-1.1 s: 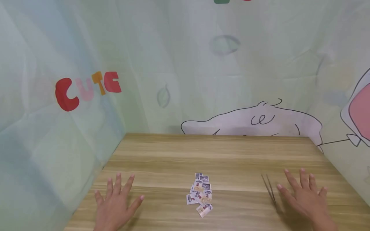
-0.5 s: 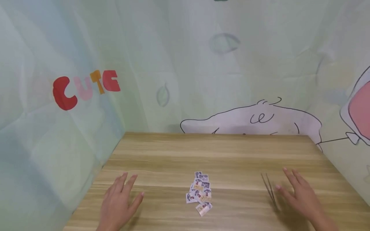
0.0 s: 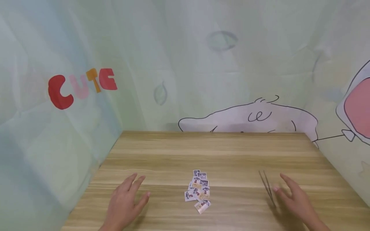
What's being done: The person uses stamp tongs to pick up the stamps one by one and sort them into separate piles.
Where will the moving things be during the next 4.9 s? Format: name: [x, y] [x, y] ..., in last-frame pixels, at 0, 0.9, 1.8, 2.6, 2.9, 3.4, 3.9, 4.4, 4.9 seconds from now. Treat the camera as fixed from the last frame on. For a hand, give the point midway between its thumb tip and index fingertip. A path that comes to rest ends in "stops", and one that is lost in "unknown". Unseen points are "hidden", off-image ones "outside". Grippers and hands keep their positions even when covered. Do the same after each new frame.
metal stamp tongs: [268, 188] [268, 188] [267, 186] [265, 186] [264, 185] [264, 184] stops
left hand: [141, 184] [158, 189] [176, 193] [184, 203] [186, 202] stops
right hand: [269, 179] [262, 181] [260, 183] [258, 185] [258, 186] [258, 185] [258, 186] [259, 184] [256, 185]

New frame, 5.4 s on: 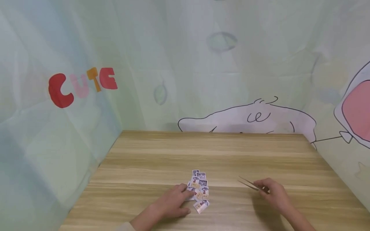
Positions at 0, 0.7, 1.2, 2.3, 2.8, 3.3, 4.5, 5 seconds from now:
metal stamp tongs: [253, 185] [235, 196] [225, 197] [214, 198] [215, 196] [216, 199] [229, 195] [236, 189]
orange and purple postage stamp: [198, 194] [198, 194] [198, 194] [198, 194] [198, 193] [199, 194] [213, 185] [222, 178]
left hand: [186, 199] [185, 199] [185, 198] [186, 197] [186, 197] [184, 196] [190, 211] [189, 210]
right hand: [248, 187] [232, 197] [221, 197] [211, 198] [209, 197] [212, 200] [225, 197] [233, 192]

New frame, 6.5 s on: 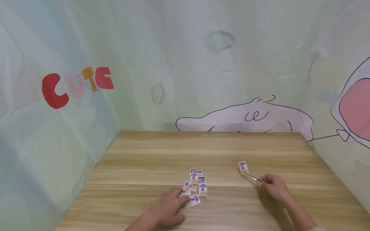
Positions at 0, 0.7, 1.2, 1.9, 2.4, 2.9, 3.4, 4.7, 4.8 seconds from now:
metal stamp tongs: [256, 179] [262, 175] [263, 171] [264, 168] [264, 168] [265, 170] [265, 173] [246, 185] [244, 186]
orange and purple postage stamp: [243, 167] [250, 164] [253, 161] stops
right hand: [252, 182] [258, 178] [260, 174] [260, 171] [260, 173] [262, 175] [262, 177] [242, 188] [240, 190]

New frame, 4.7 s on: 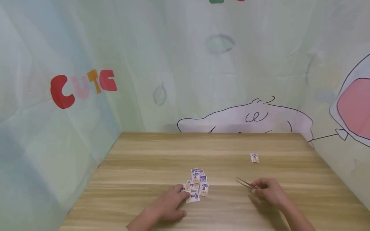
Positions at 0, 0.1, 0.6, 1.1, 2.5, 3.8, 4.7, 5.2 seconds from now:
metal stamp tongs: [247, 184] [245, 185] [234, 189] [224, 196] [211, 198] [215, 197] [228, 191] [233, 188]
orange and purple postage stamp: [193, 197] [193, 197] [193, 197] [193, 197] [192, 196] [197, 195] [211, 186] [215, 182]
right hand: [243, 187] [242, 188] [232, 192] [222, 198] [207, 198] [212, 197] [226, 193] [230, 191]

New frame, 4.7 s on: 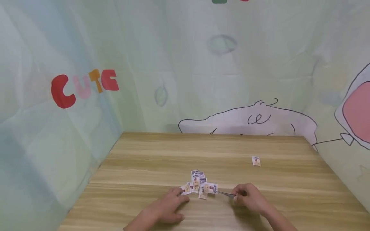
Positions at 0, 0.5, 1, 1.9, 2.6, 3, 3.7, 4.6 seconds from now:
metal stamp tongs: [228, 194] [233, 192] [240, 188] [254, 183] [261, 180] [263, 177] [267, 176] [271, 174]
orange and purple postage stamp: [210, 189] [215, 185] [223, 179] [238, 172] [246, 170] [248, 167] [252, 168] [258, 164]
left hand: [180, 205] [180, 205] [184, 198] [196, 201] stops
right hand: [226, 196] [230, 194] [237, 190] [251, 185] [259, 183] [262, 180] [265, 179] [271, 176]

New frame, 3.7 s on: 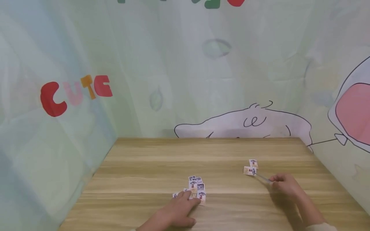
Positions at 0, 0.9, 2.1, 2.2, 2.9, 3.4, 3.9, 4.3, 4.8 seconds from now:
metal stamp tongs: [265, 179] [269, 176] [271, 177] [271, 177] [268, 179] [260, 179] [253, 181] [249, 183] [244, 186]
orange and purple postage stamp: [250, 171] [256, 166] stops
right hand: [263, 181] [268, 179] [269, 180] [269, 180] [265, 183] [258, 183] [251, 185] [247, 186] [242, 188]

